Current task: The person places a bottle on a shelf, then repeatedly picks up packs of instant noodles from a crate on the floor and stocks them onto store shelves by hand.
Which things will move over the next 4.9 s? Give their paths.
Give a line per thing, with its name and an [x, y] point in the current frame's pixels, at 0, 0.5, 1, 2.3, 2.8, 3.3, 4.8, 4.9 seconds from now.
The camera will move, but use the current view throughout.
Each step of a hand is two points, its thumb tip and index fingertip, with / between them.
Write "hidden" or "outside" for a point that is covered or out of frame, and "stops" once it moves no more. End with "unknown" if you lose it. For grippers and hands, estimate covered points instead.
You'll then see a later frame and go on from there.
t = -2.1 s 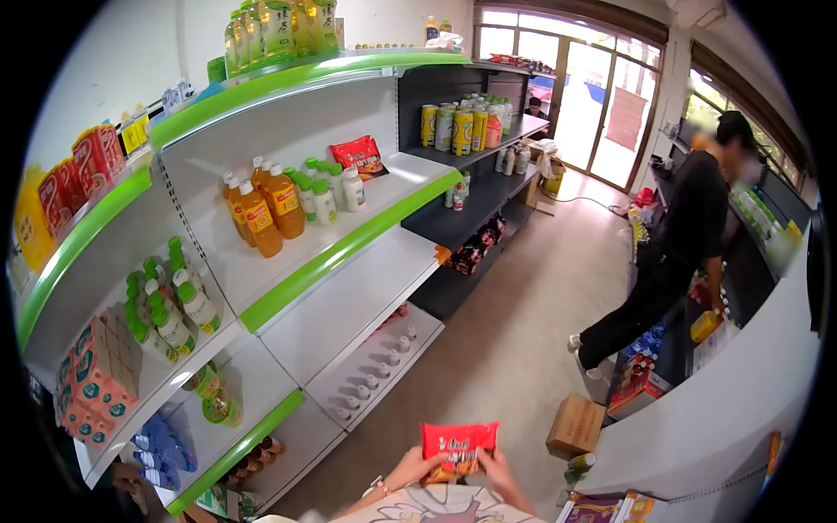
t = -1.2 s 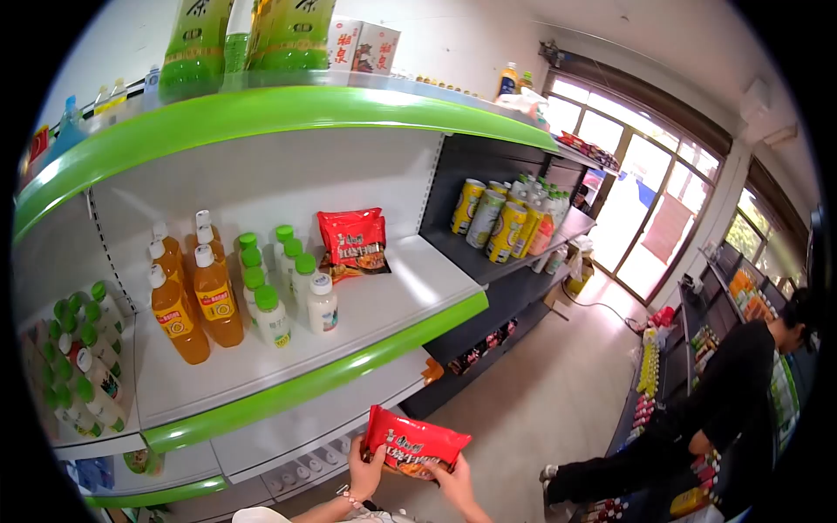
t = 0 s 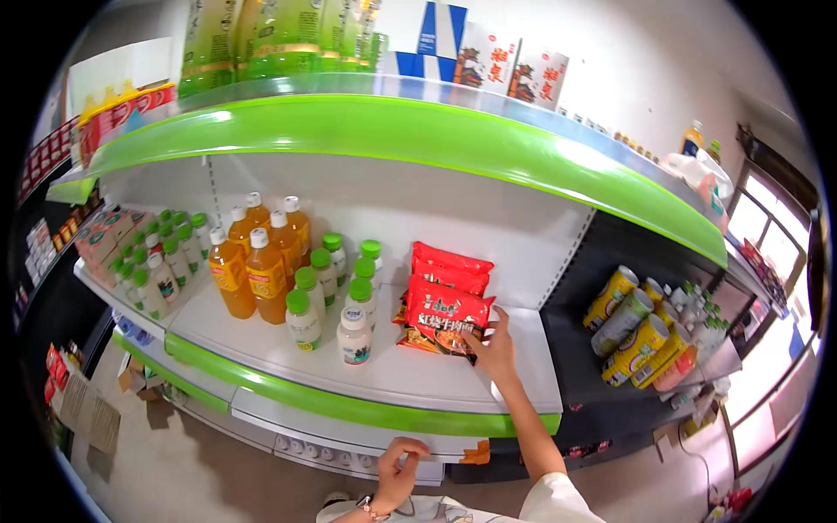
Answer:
left hand: [413, 453]/[421, 452] [380, 476]/[388, 473] [284, 517]/[285, 513] [39, 357]/[43, 341] unknown
right hand: [469, 330]/[495, 309] [353, 446]/[347, 440] [201, 494]/[198, 490] [104, 437]/[104, 435] unknown

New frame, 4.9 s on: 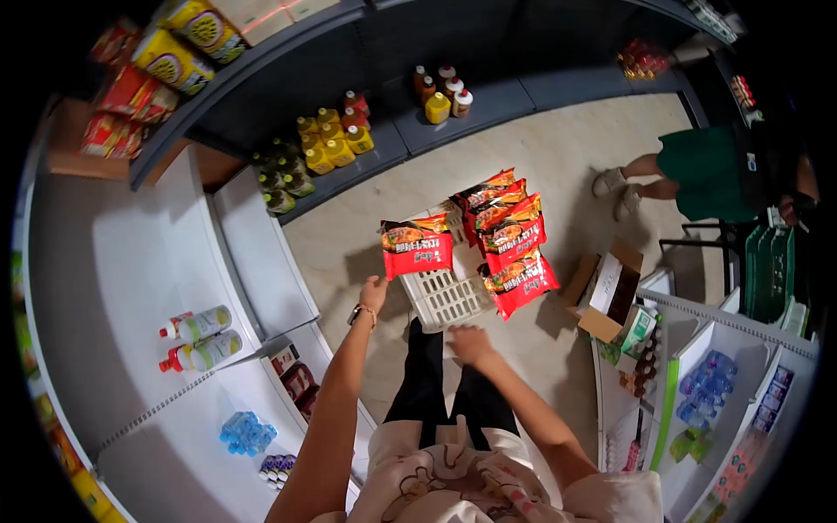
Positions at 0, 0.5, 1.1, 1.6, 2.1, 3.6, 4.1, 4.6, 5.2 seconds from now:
red instant noodle pack: [417, 246] [444, 284] [557, 516] outside outside outside outside outside outside
left hand: [388, 277]/[381, 277] [430, 295]/[433, 306] outside/[517, 522] outside outside outside outside outside outside
right hand: [444, 345]/[447, 332] [471, 316]/[457, 322] outside/[566, 519] outside outside outside outside outside outside

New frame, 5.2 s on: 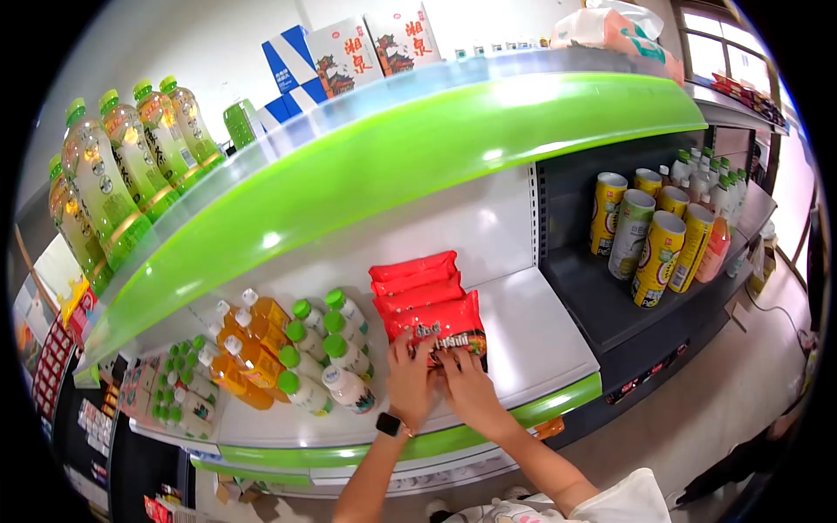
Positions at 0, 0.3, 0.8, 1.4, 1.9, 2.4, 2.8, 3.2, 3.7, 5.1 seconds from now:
left hand: [433, 372]/[432, 338] [440, 368]/[433, 334] [431, 343]/[412, 325] [410, 453]/[393, 407] outside outside [219, 515]/[226, 515] [196, 512]/[202, 512] [169, 516]/[173, 516] outside
right hand: [443, 384]/[443, 356] [453, 389]/[451, 358] [451, 273]/[439, 282] [457, 331]/[453, 320] outside outside outside outside outside [157, 516]/[159, 517]

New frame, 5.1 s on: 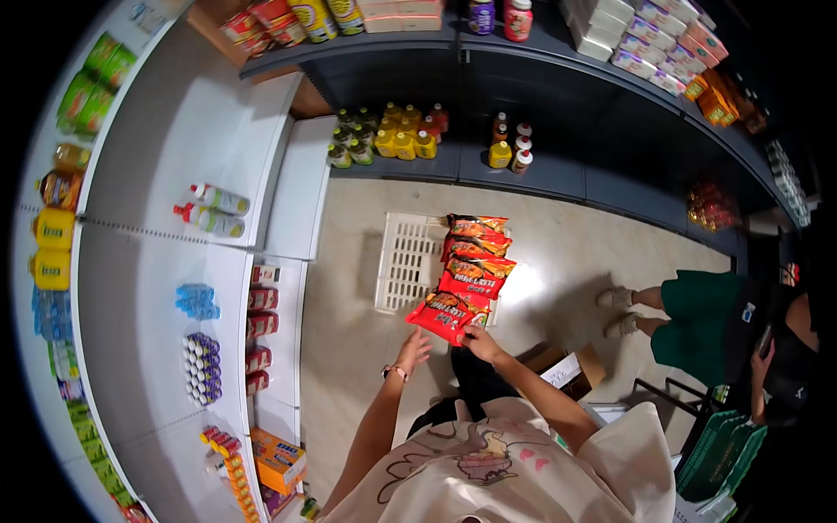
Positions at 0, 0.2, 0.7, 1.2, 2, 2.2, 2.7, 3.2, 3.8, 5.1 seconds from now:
red instant noodle pack: [447, 315] [414, 345] [380, 482] [371, 521] outside outside outside outside outside outside
left hand: [418, 326]/[422, 330] [407, 356]/[414, 354] [380, 499]/[378, 488] outside outside outside outside outside outside outside
right hand: [457, 338]/[457, 339] [435, 370]/[434, 367] [410, 453]/[409, 453] [370, 517]/[378, 516] outside outside outside outside outside outside

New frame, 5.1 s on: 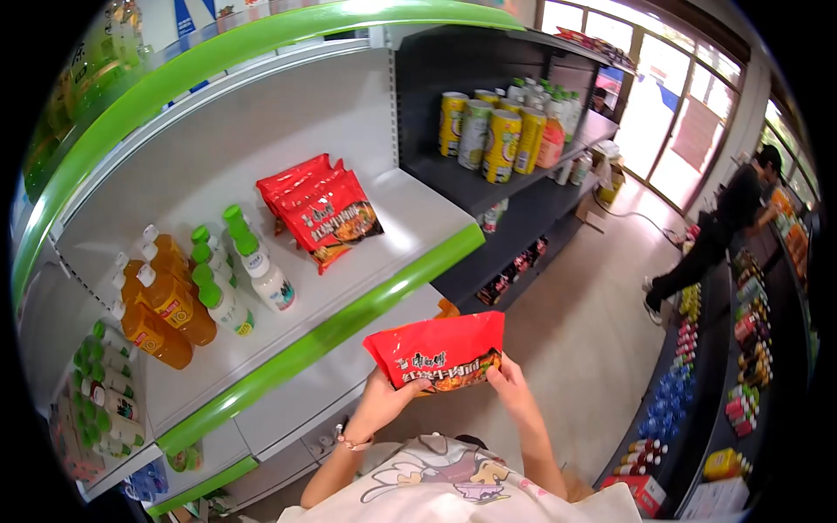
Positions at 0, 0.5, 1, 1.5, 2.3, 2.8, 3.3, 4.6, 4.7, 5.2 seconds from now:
red instant noodle pack: [438, 354] [344, 244] stops
left hand: [425, 381]/[412, 352] [334, 264]/[300, 231] [339, 256]/[308, 225] [359, 282]/[336, 253] [351, 499]/[350, 485] outside outside outside outside unknown
right hand: [477, 371]/[475, 344] [373, 237]/[380, 226] [351, 197]/[337, 210] [373, 179]/[363, 164] outside outside outside outside outside outside

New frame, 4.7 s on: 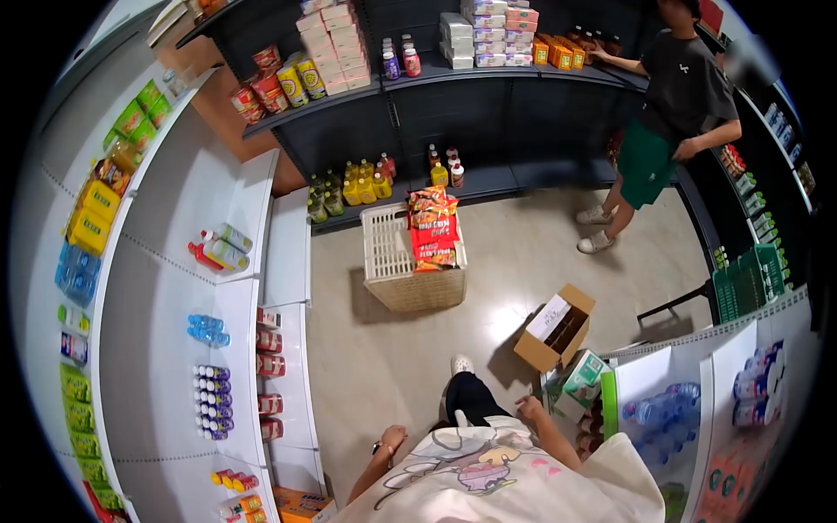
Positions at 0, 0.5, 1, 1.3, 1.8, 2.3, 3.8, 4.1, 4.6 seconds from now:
red instant noodle pack: [435, 256] [435, 256] [435, 256] [435, 256] [434, 252] [400, 233] outside outside outside
left hand: [404, 429]/[403, 431] [433, 331]/[437, 330] [392, 309]/[393, 312] [384, 266]/[386, 269] [437, 246]/[441, 248] [405, 247]/[418, 239] outside outside outside
right hand: [516, 406]/[515, 405] [495, 329]/[493, 330] [485, 314]/[486, 315] [448, 221]/[449, 218] [440, 216]/[439, 202] [409, 223]/[412, 227] outside outside outside

